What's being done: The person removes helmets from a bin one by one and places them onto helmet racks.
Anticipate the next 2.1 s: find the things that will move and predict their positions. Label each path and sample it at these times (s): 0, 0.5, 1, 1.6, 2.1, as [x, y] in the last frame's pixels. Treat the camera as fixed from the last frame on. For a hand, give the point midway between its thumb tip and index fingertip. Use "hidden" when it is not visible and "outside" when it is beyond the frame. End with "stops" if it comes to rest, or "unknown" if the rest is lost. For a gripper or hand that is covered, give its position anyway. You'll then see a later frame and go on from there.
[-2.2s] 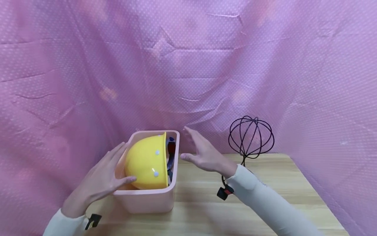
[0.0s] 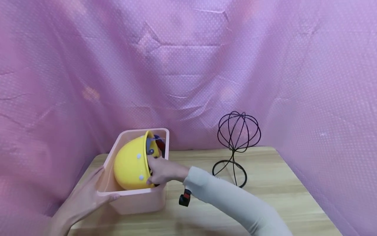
right hand: [142, 174] [145, 168] [144, 166] [154, 153] unknown

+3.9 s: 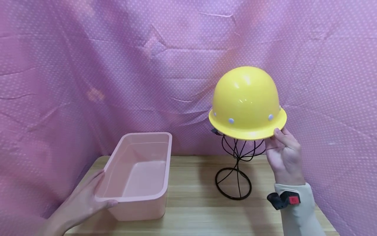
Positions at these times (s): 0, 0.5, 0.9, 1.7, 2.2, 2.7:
yellow hard hat: hidden hidden [250, 119] [246, 131] [246, 134] hidden

